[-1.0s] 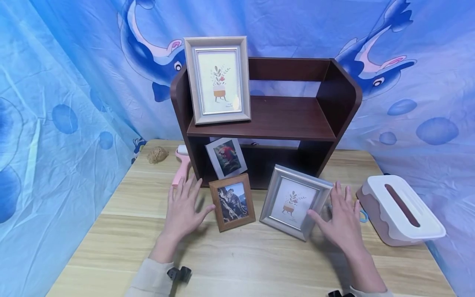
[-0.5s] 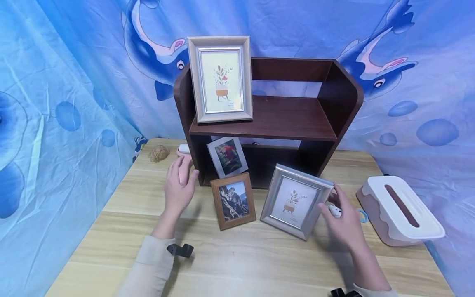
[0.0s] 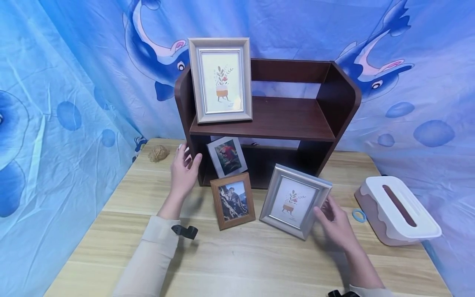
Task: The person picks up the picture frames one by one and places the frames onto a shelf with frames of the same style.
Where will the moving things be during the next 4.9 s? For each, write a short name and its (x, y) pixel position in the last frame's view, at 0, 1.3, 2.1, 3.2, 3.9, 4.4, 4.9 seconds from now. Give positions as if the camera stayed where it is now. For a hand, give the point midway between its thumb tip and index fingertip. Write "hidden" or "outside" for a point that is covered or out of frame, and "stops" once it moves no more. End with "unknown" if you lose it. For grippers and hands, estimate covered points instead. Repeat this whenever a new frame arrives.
large silver picture frame with flower print: (294, 203) (298, 196) (311, 178) (332, 97) (309, 83) (303, 86) (304, 84)
right hand: (316, 202) (315, 206) (333, 187) (357, 104) (325, 86) (318, 89) (315, 106)

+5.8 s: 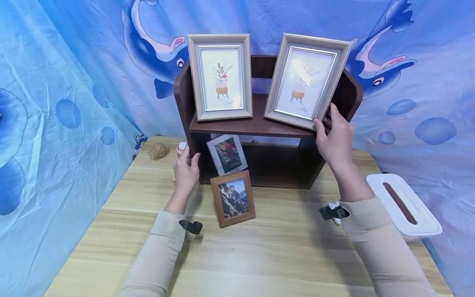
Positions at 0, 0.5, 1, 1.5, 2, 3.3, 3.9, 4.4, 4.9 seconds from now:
small brown wooden picture frame: (233, 199) (233, 199) (233, 199) (233, 199) (233, 199) (233, 199) (233, 198) (234, 198) (240, 193)
left hand: (192, 149) (191, 149) (191, 150) (184, 156) (190, 173) (206, 190) (217, 205) (217, 202) (221, 192)
right hand: (319, 110) (326, 116) (341, 125) (347, 135) (329, 145) (319, 155) stops

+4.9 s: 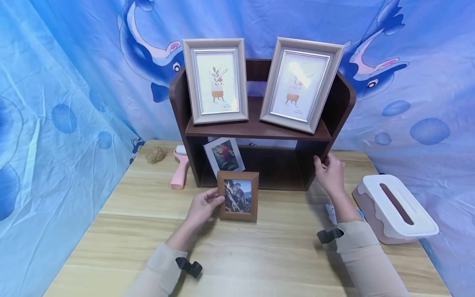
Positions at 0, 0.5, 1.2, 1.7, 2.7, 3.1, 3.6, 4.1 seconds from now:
small brown wooden picture frame: (237, 196) (244, 189) (254, 176) (260, 171) (273, 163) stops
left hand: (218, 195) (224, 184) (234, 172) (242, 167) (255, 157) (256, 156) (254, 158) (251, 166)

